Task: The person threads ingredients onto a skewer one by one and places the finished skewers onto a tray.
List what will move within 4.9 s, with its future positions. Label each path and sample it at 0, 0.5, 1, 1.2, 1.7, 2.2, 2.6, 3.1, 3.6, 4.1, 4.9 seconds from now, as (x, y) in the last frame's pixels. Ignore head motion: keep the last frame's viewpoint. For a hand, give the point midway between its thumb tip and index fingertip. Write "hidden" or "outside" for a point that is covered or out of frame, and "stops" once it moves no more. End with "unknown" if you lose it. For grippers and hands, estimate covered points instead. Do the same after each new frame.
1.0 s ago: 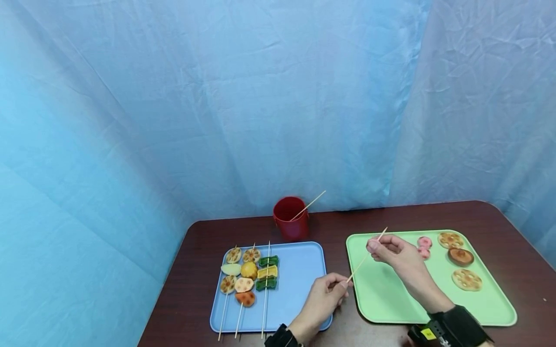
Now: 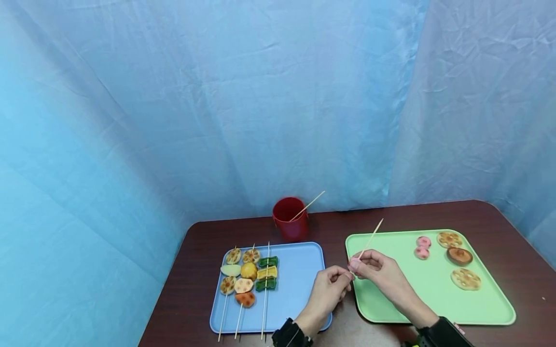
wooden skewer: (356, 264) (349, 262) (347, 261) (345, 261) (345, 262) (344, 262) (344, 264) (345, 266) (348, 269) (352, 274) (352, 273)
pink meatball: (354, 263) (347, 264) (345, 262) (344, 263) (343, 263) (342, 264) (342, 266) (344, 268) (346, 272) (350, 276) (350, 275)
pink meatball: (421, 253) (421, 253) (420, 253) (420, 253) (419, 252) (417, 251) (409, 246) (396, 244) (391, 236) (389, 231) (387, 231)
left hand: (353, 277) (346, 277) (344, 275) (344, 275) (343, 275) (342, 276) (342, 277) (342, 280) (345, 283) (347, 288) (348, 287)
right hand: (354, 260) (395, 237) (417, 243) (423, 246) (425, 248) (416, 251) (404, 245) (393, 239) (394, 230) (392, 224) (389, 225)

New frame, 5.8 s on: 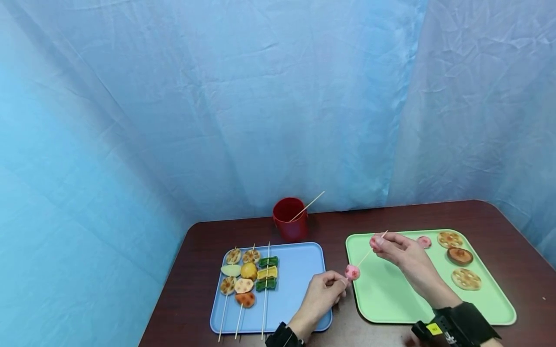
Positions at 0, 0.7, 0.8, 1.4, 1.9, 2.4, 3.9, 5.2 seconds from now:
pink meatball: (376, 242) (363, 256) (362, 257) (361, 259) (358, 260) (355, 259) (362, 267) (362, 269)
pink meatball: (424, 242) (424, 242) (424, 242) (424, 242) (424, 242) (424, 242) (397, 234) (389, 240)
right hand: (376, 238) (362, 252) (361, 252) (369, 247) (407, 227) (423, 239) (399, 231) (388, 235)

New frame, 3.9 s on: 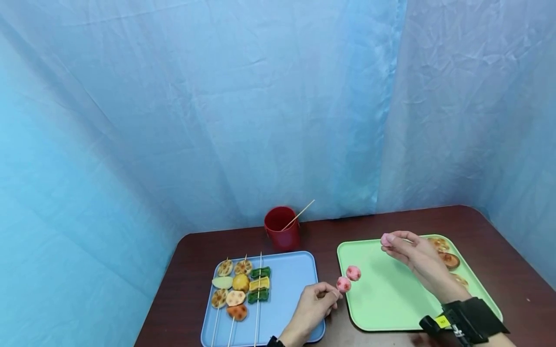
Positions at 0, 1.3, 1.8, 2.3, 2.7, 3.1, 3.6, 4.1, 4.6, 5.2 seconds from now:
wooden skewer: (347, 281) (348, 283) (348, 282) (348, 283) (348, 283) (347, 285) (349, 284) (348, 283) (348, 284) (344, 293)
pink meatball: (387, 240) (380, 246) (379, 246) (376, 249) (372, 252) (371, 254) (373, 251) (365, 257) (362, 258) (356, 262)
right hand: (389, 237) (379, 241) (379, 242) (375, 245) (372, 250) (370, 251) (372, 246) (365, 251) (363, 252) (356, 256)

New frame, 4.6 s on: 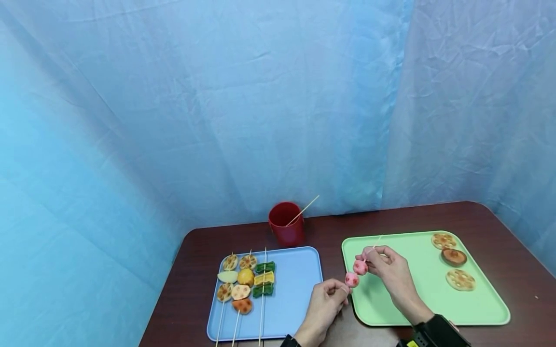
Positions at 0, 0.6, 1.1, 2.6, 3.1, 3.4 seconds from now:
wooden skewer: (352, 280) (348, 288) (323, 291) (283, 295) stops
pink meatball: (352, 280) (350, 285) (324, 286) (284, 290) (286, 290) hidden
pink meatball: (360, 267) (356, 272) (328, 272) (284, 277) (286, 278) hidden
pink meatball: (367, 254) (361, 258) (332, 256) (283, 264) hidden hidden
left hand: (351, 290) (349, 298) (326, 299) (286, 283) (305, 220) (310, 210)
right hand: (367, 248) (361, 252) (368, 244) (382, 244) (379, 242) (378, 243)

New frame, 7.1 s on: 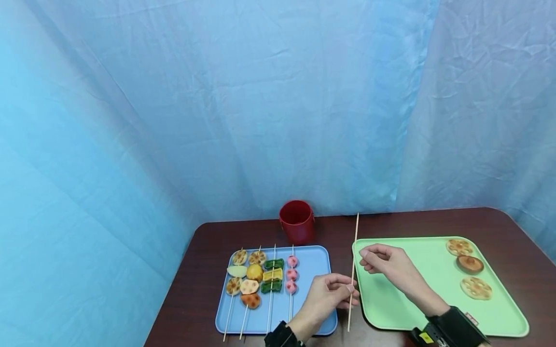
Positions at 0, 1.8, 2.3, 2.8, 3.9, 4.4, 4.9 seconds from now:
wooden skewer: (354, 271) (331, 267) (330, 268) (331, 267) (348, 279) (347, 281) (347, 273)
lotus root slice: (476, 288) (474, 287) (464, 282) (433, 248) (383, 224) (378, 228) (370, 238)
left hand: (356, 284) (333, 278) (332, 279) (332, 279) (344, 293) (345, 292) (346, 283)
right hand: (362, 251) (474, 292) (463, 279) (434, 240) (387, 217) (382, 221) (373, 231)

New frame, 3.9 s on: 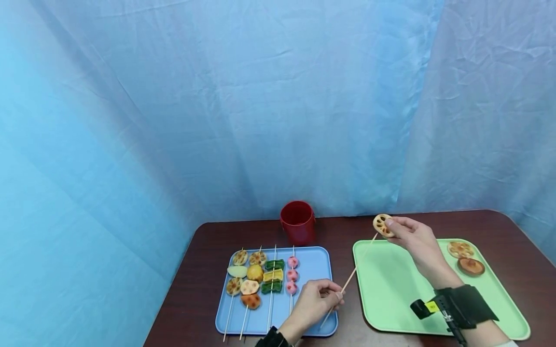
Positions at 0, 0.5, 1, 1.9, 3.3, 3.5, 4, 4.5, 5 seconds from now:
wooden skewer: (348, 280) (348, 282) (348, 275) (354, 263) (340, 264) stops
lotus root slice: (384, 226) (379, 229) (371, 239) (353, 261) (338, 265) stops
brown mushroom cap: (471, 266) (471, 266) (471, 266) (471, 266) (470, 266) (469, 265) (469, 267) (464, 266) (444, 246)
left hand: (344, 294) (346, 293) (346, 284) (351, 276) (335, 276) stops
right hand: (389, 219) (383, 223) (374, 232) (355, 254) (470, 267) (469, 264) (469, 266) (457, 262) (438, 239)

